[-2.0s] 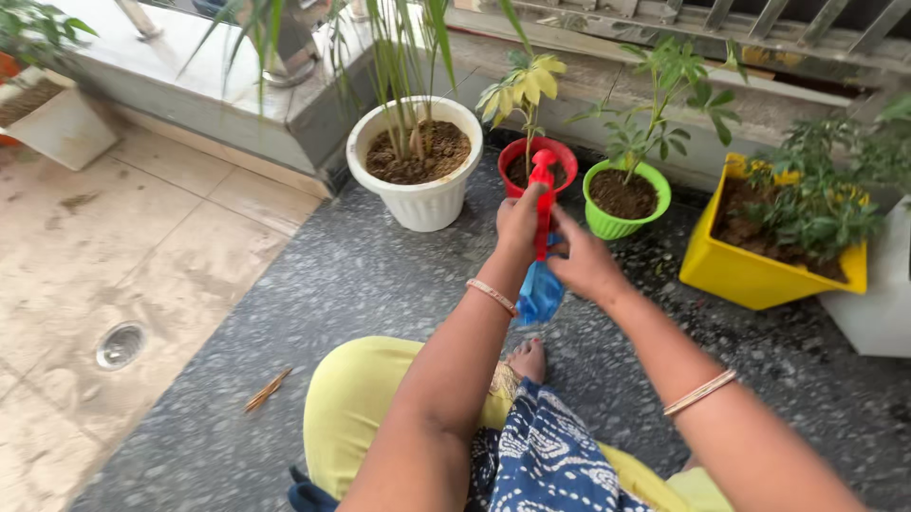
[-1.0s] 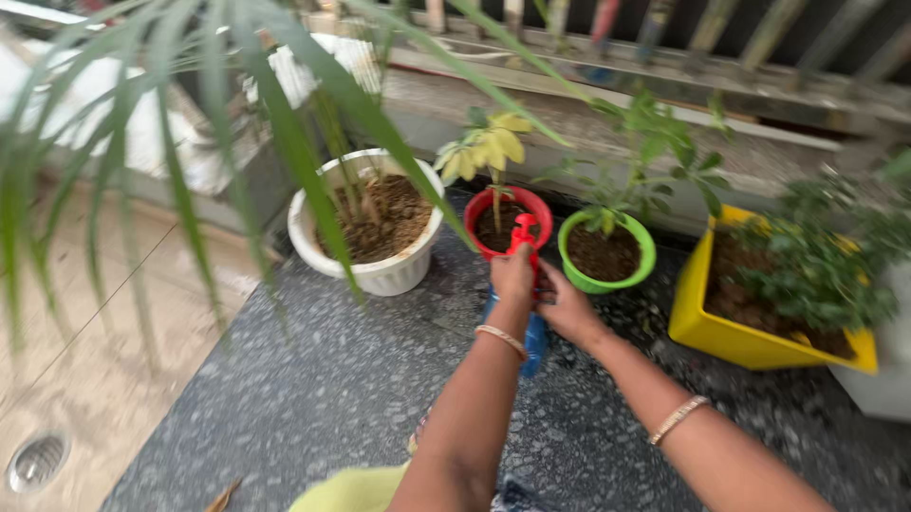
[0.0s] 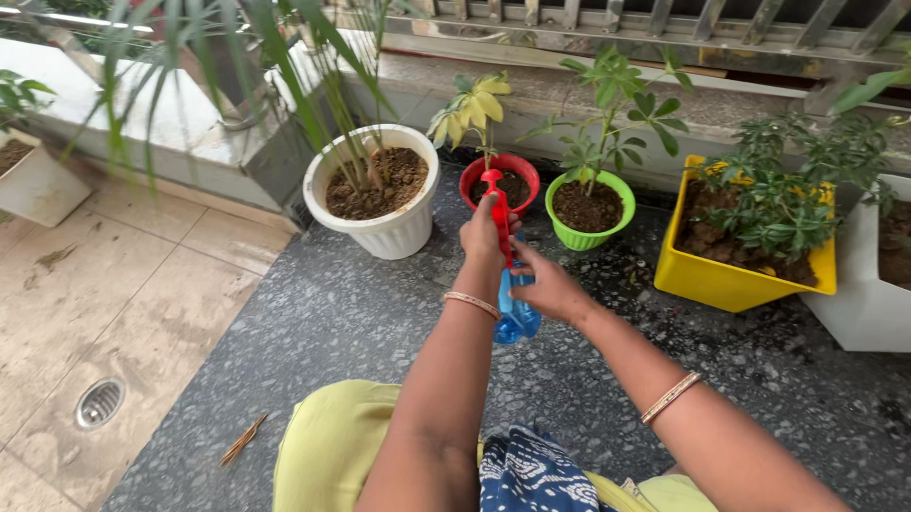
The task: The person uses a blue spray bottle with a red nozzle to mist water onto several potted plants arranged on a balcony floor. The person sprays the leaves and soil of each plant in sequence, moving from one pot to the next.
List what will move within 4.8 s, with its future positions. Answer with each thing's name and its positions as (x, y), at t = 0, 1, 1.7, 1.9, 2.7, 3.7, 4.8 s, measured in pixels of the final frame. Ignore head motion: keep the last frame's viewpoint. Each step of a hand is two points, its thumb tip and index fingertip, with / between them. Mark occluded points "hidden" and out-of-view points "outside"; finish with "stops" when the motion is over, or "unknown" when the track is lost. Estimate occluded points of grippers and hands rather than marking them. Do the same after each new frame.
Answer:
blue spray bottle with red nozzle: (508, 283) (506, 248) (507, 247) (508, 248) (508, 251) (571, 269) (650, 298)
left hand: (493, 194)/(504, 206) (490, 176)/(498, 188) (493, 185)/(502, 192) (491, 183)/(500, 192) (494, 185)/(498, 194) (579, 198)/(583, 209) (675, 221)/(674, 228)
right hand: (511, 292)/(512, 237) (504, 272)/(505, 222) (500, 270)/(503, 221) (501, 270)/(505, 224) (501, 269)/(506, 222) (561, 276)/(569, 235) (640, 286)/(645, 254)

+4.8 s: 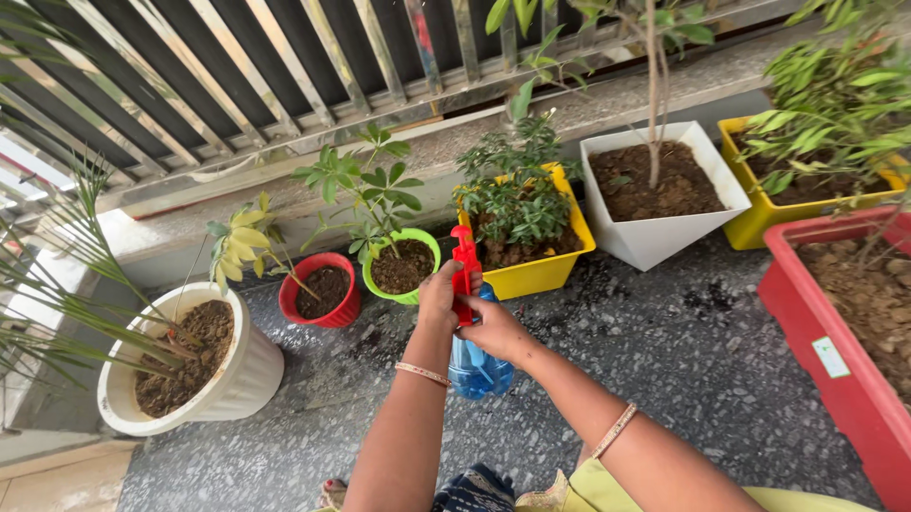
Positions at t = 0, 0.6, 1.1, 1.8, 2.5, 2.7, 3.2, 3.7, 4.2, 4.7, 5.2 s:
blue spray bottle with red nozzle: (474, 334) (488, 348) (497, 348) (496, 328) (505, 328) (507, 328) (500, 340) (509, 337) (508, 332) (519, 327) (530, 325)
left hand: (458, 262)/(466, 265) (465, 261)/(472, 264) (470, 250)/(486, 253) (483, 252)/(493, 260) (489, 250)/(496, 259) (488, 253)/(493, 262) (479, 253)/(479, 261) (494, 248)/(502, 260) (496, 257)/(503, 268) (499, 258)/(503, 270) (522, 267)/(525, 270)
right hand: (454, 332)/(448, 302) (471, 335)/(466, 319) (475, 325)/(467, 316) (486, 320)/(480, 291) (496, 321)/(488, 293) (501, 323)/(491, 297) (502, 326)/(499, 309) (525, 347)/(519, 314) (521, 302)/(529, 288) (520, 267)/(507, 291) (538, 247)/(528, 268)

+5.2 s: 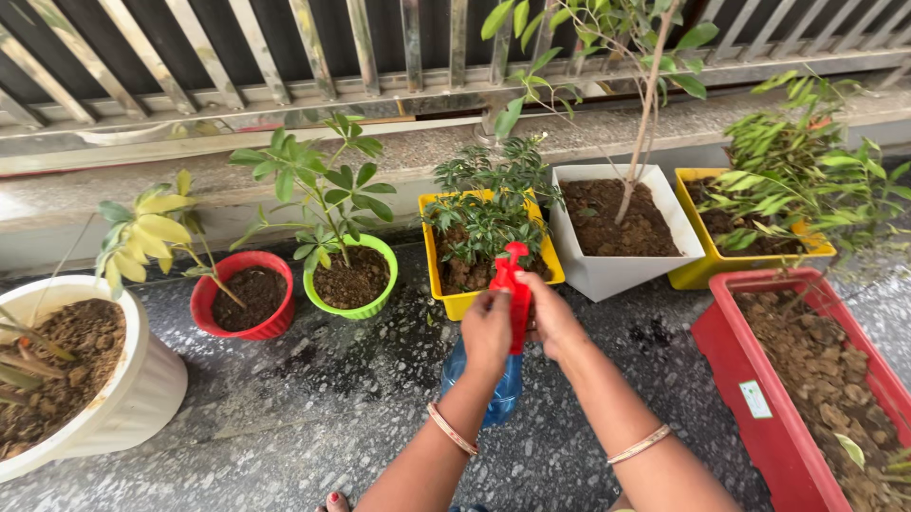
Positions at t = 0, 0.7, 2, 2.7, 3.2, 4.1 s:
blue spray bottle with red nozzle: (505, 356) (513, 354) (509, 350) (518, 352) (520, 354) (528, 357)
left hand: (504, 293)/(503, 295) (528, 326)/(510, 295) (528, 323)/(512, 294) (537, 326)/(515, 300) (540, 330)/(517, 302) (550, 338)/(528, 308)
right hand: (522, 273)/(506, 294) (527, 287)/(513, 298) (527, 289)/(514, 299) (531, 294)/(517, 301) (535, 293)/(520, 307) (545, 301)/(531, 314)

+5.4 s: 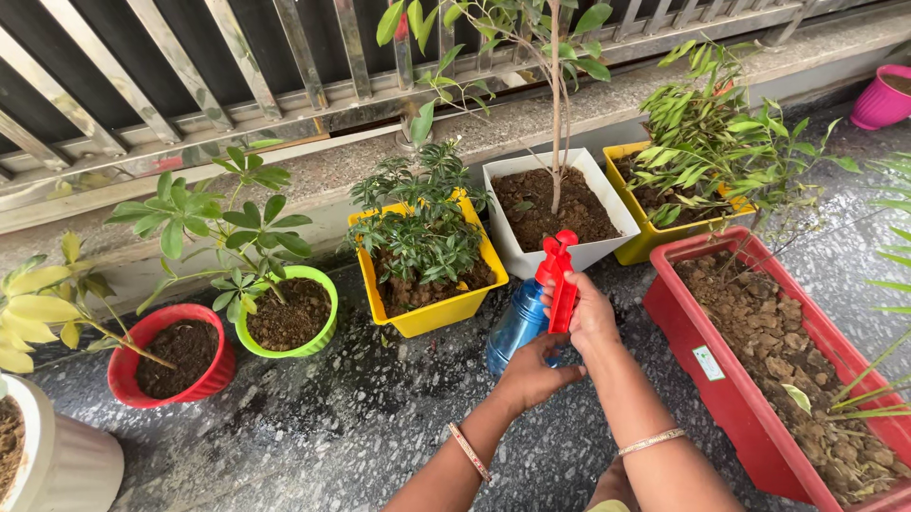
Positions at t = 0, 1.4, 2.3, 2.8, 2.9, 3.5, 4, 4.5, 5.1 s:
blue spray bottle with red nozzle: (532, 313) (535, 304) (546, 331) (564, 348) (576, 335) (643, 287) (639, 281) (641, 272) (650, 270)
left hand: (584, 374)/(566, 338) (573, 352)/(567, 333) (561, 379)/(570, 353) (565, 386)/(551, 341) (583, 374)/(570, 333) (651, 318)/(626, 285) (645, 312)/(639, 283) (646, 307)/(646, 271) (664, 316)/(655, 268)
right hand: (571, 273)/(555, 281) (562, 274)/(547, 278) (595, 253)/(567, 253) (599, 267)/(574, 279) (614, 258)/(589, 271) (679, 226)/(656, 239) stops

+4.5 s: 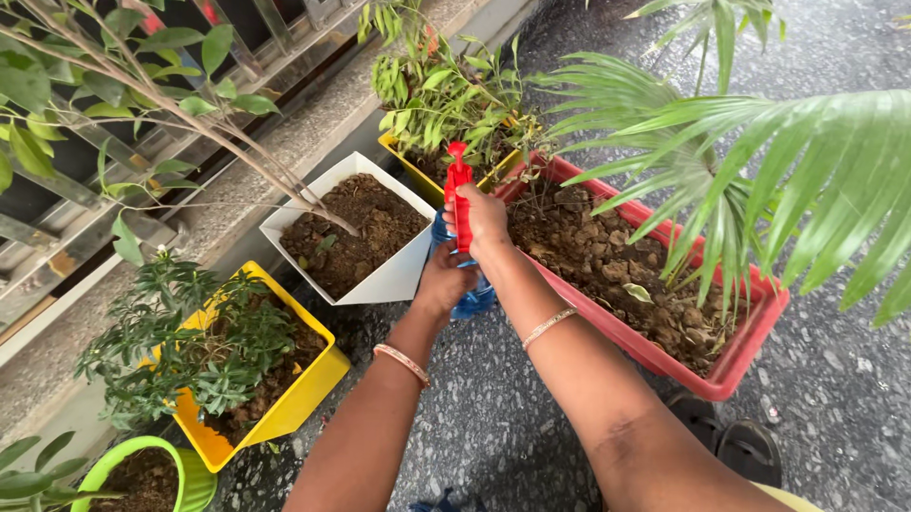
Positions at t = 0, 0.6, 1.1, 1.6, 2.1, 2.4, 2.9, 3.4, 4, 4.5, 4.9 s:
right hand: (460, 186)/(452, 197) (462, 192)/(456, 201) (468, 187)/(458, 200) (469, 191)/(464, 196) (474, 188)/(469, 198) stops

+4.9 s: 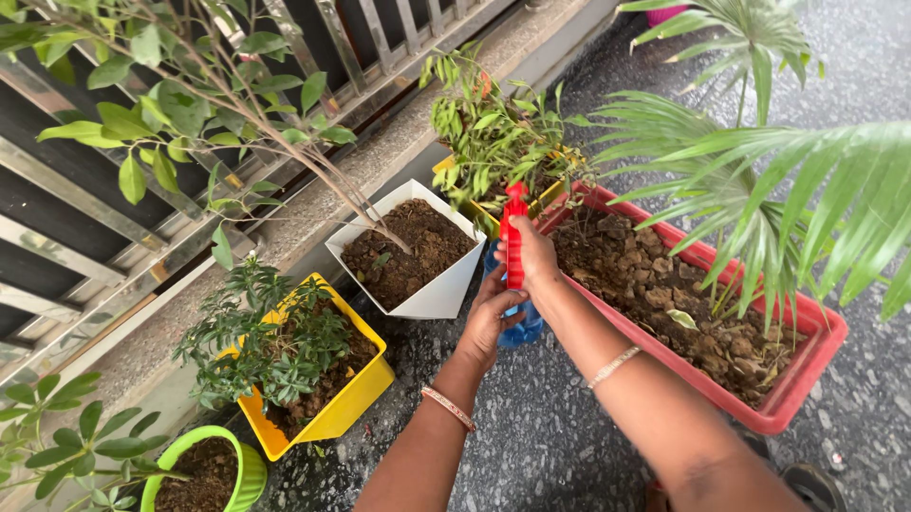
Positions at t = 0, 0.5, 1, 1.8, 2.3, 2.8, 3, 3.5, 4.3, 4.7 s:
blue spray bottle with red nozzle: (511, 276) (566, 318) (567, 330) (568, 337) stops
left hand: (521, 294)/(508, 264) (565, 333)/(567, 318) (564, 334)/(570, 329) (557, 346)/(560, 336) (559, 348)/(560, 339) (558, 351)/(559, 340) (555, 352)/(557, 342) stops
right hand: (515, 217)/(507, 230) (579, 262)/(562, 276) (580, 275)/(562, 287) (577, 280)/(564, 291) (577, 284)/(563, 294) (574, 280)/(561, 294) (576, 284)/(560, 296) (574, 285)/(561, 297) (571, 291)/(558, 300) (567, 294)/(556, 302)

